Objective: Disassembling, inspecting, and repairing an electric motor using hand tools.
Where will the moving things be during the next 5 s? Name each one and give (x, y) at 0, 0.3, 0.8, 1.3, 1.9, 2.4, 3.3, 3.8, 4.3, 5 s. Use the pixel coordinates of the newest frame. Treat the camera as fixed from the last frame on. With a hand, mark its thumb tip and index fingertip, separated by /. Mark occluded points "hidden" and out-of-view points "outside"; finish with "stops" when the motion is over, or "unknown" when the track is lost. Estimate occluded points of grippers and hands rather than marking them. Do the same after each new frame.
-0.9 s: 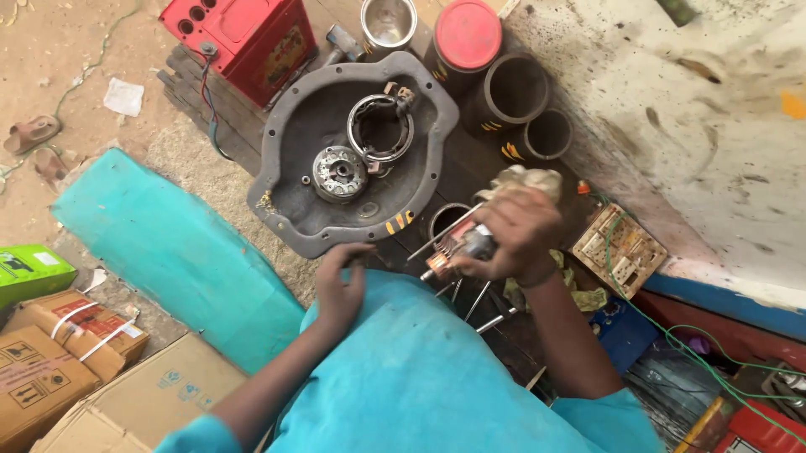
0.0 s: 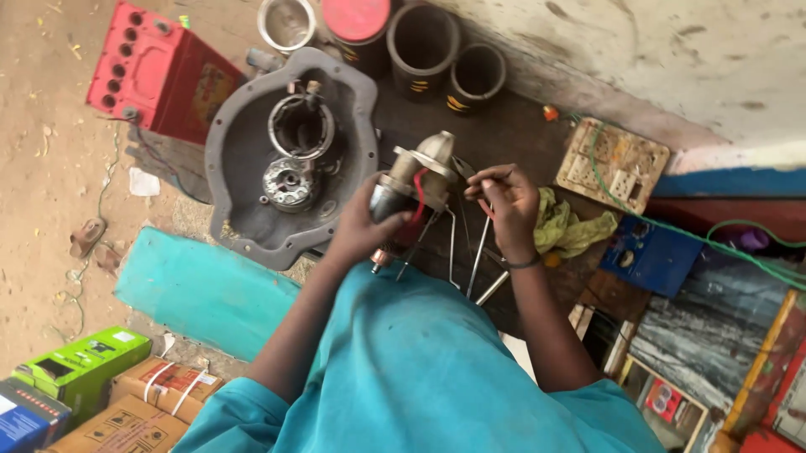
L-shaped steel socket wrench: (492, 288) (492, 288) (492, 288) (492, 288) (501, 284) (537, 283) (518, 267) (466, 256) stops
yellow-green rag: (567, 228) (567, 228) (567, 228) (567, 228) (567, 228) (567, 228) (567, 228) (567, 228) (605, 156) (476, 148)
left hand: (408, 216)/(386, 174) (400, 216)/(390, 179) (415, 187)/(386, 175) (394, 182)/(386, 174) (388, 182)/(386, 177) (387, 183)/(386, 182) (386, 182)/(386, 175) (386, 185)/(385, 177) (381, 183)/(381, 178) (377, 188)/(377, 180)
right hand: (487, 179)/(484, 177) (481, 245)/(478, 243) (446, 260)/(458, 261) (468, 261)/(464, 256) (484, 284)/(499, 290) (515, 303)/(518, 311) (508, 284)/(510, 309) (483, 268)/(495, 274) (636, 181)/(658, 171) (368, 313)/(371, 281)

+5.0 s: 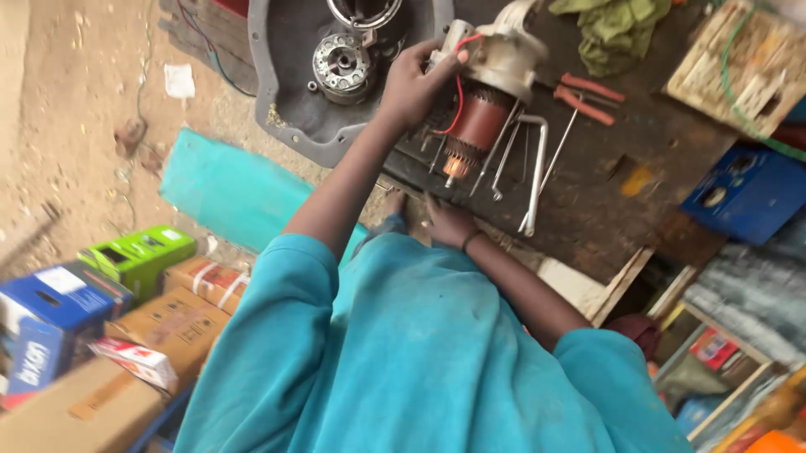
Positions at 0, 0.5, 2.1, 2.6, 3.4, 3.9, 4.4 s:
starter motor with exposed armature: (487, 91) (508, 95) hidden hidden (525, 79) (482, 60) (475, 67)
wooden tool drawer: (413, 185) (387, 197) (392, 197) (398, 205) (382, 186) (342, 168) (376, 158)
right hand: (422, 224)/(427, 190) (417, 236)/(426, 222) (426, 236)/(432, 238) (421, 264)/(423, 265) (426, 240)/(442, 246) (444, 209)/(453, 202) (468, 207)/(477, 190)

